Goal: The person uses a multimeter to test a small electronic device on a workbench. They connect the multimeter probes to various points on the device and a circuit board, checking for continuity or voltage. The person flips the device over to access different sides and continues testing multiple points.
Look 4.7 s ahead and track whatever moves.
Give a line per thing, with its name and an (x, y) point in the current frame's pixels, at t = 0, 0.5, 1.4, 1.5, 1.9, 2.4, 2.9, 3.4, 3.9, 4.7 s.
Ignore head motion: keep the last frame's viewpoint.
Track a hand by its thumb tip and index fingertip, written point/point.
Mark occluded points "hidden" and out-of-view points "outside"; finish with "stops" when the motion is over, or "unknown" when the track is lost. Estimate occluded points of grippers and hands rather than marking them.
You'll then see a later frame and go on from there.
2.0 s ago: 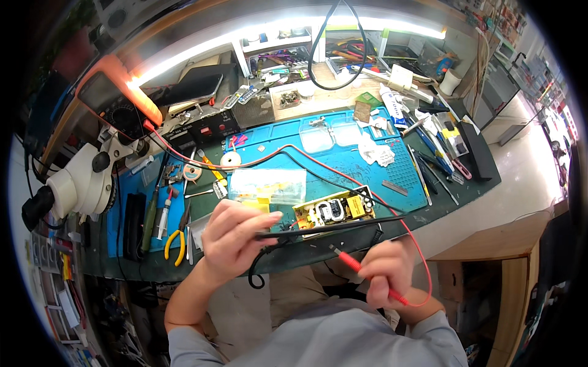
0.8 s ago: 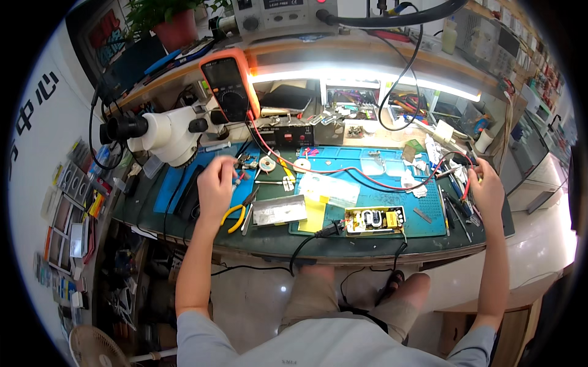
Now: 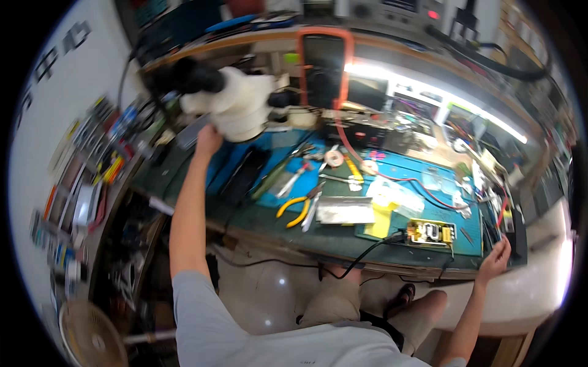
left hand: (224, 133)/(220, 130) (229, 129)/(226, 126) (307, 248)/(307, 236) (339, 241)/(339, 230) (323, 230)/(326, 220) (314, 232)/(319, 220) (310, 236)/(315, 223) (311, 239)/(317, 230) (313, 240)/(316, 230) (323, 231)/(330, 223)
right hand: (503, 244)/(504, 238) (501, 244)/(501, 240) (493, 245)/(493, 241) (493, 245)/(493, 241) (493, 248)/(493, 243) (493, 249)/(494, 244) (494, 253)/(494, 247) (493, 257)/(494, 251) (493, 255)/(494, 249) (498, 215)/(501, 215)

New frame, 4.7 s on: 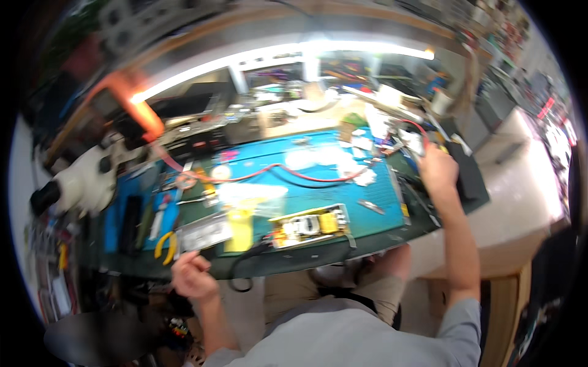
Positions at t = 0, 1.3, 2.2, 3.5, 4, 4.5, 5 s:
red multimeter probe: (428, 147) (411, 228) (365, 249) (342, 252) (334, 250) (339, 247) (343, 240)
black multimeter probe: hidden (408, 226) (250, 256) (265, 262) (270, 267) (282, 266) (301, 252)
left hand: (182, 265)/(192, 252) (151, 144)/(154, 155) (277, 251)/(275, 244) (294, 246)/(291, 242) (294, 250)/(294, 245) (297, 250)/(300, 242) (304, 247)/(305, 240)
right hand: (426, 158)/(432, 155) (411, 222)/(404, 217) (348, 251)/(351, 241) (319, 251)/(333, 243) (315, 251)/(322, 238) (316, 246)/(325, 236) (324, 240)/(330, 237)

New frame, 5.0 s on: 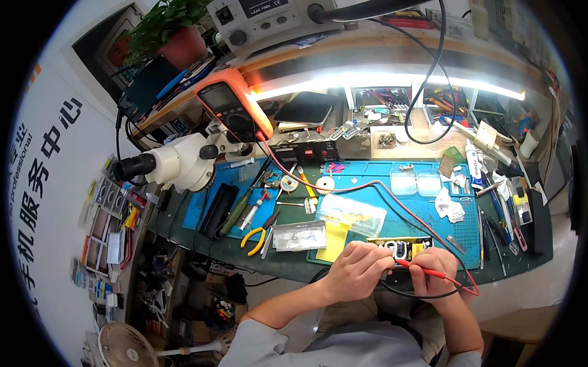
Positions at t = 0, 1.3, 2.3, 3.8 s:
red multimeter probe: (424, 270) (424, 268) (425, 269) (435, 273)
black multimeter probe: (384, 273) (385, 271) (384, 273) (371, 270)
right hand: (408, 266)/(414, 265) (410, 264)/(416, 264) (410, 264)/(416, 264) (423, 261)/(425, 265)

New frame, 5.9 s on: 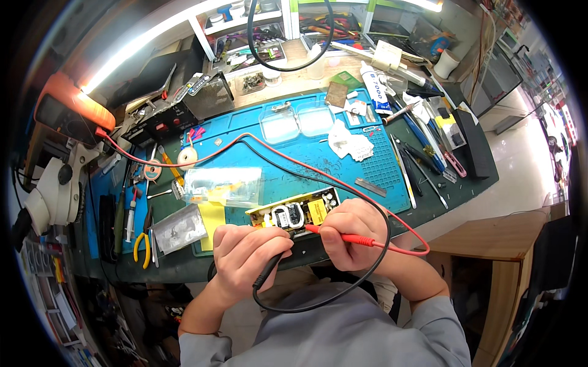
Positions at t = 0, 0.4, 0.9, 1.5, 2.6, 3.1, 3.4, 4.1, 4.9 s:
red multimeter probe: (342, 236) (341, 238) (345, 230) (344, 228) (427, 257) (434, 225) (432, 228) stops
black multimeter probe: (271, 263) (274, 264) (286, 254) (285, 252) (412, 248) (429, 218) (424, 220) stops
left hand: (284, 247)/(285, 243) (288, 246)/(287, 241) (292, 243)/(292, 239) (290, 243)/(294, 237) (303, 294)/(298, 278) (150, 293)/(148, 264) (148, 292)/(133, 274) (142, 279)/(131, 266) (142, 275)/(134, 261)
right hand: (318, 226)/(328, 228) (317, 227)/(327, 229) (326, 223)/(333, 224) (328, 222)/(334, 224) (424, 256)/(424, 244) (453, 215)/(441, 210) (451, 218)/(440, 214) (439, 225)/(431, 217) (435, 221)/(430, 210)

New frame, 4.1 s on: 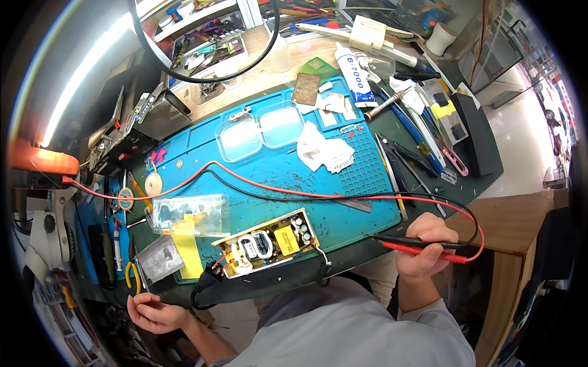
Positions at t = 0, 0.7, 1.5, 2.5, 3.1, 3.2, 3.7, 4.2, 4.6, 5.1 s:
red multimeter probe: (423, 252) (423, 250) (423, 250) (423, 249) (422, 252) (422, 252) (420, 255) (419, 246) (422, 243) (420, 238)
black multimeter probe: (415, 241) (416, 240) (416, 240) (416, 240) (414, 242) (413, 242) (406, 246) (408, 237) (411, 232) (411, 228)
left hand: (137, 306)/(125, 295) (136, 303)/(126, 290) (137, 302)/(126, 290) (137, 302)/(127, 289) (134, 300)/(124, 288) (132, 300)/(124, 288) (129, 293)/(122, 281) (129, 287)/(122, 276) (131, 287)/(124, 276) (131, 295)/(124, 284)
right hand: (432, 250)/(425, 234) (429, 243)/(424, 226) (429, 242)/(424, 226) (429, 241)/(424, 227) (421, 245)/(417, 232) (413, 246)/(415, 234) (397, 252)/(403, 241) (398, 242)/(402, 230) (408, 238)/(409, 223) (408, 227)/(414, 215)

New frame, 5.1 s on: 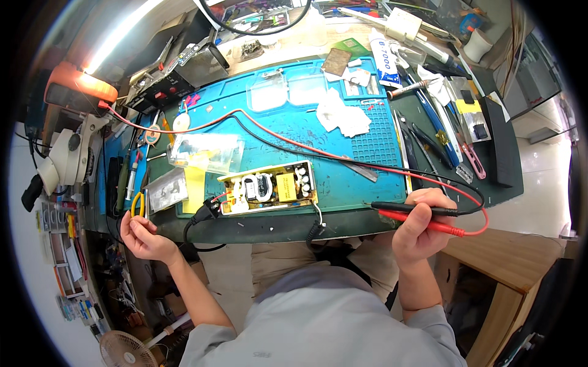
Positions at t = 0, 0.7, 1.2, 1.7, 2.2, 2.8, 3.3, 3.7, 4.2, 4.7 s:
black multimeter probe: (413, 209) (414, 218) (424, 218) (422, 215) (420, 218) (422, 218) (421, 218) (419, 214) stops
right hand: (410, 207)/(419, 198) (436, 220)/(427, 210) (448, 213)/(436, 207) (445, 210)/(434, 204) (442, 212)/(432, 205) (443, 215)/(433, 206) (444, 214)/(434, 208) (439, 208)/(429, 206) (438, 204)/(426, 201) (434, 205)/(424, 202)

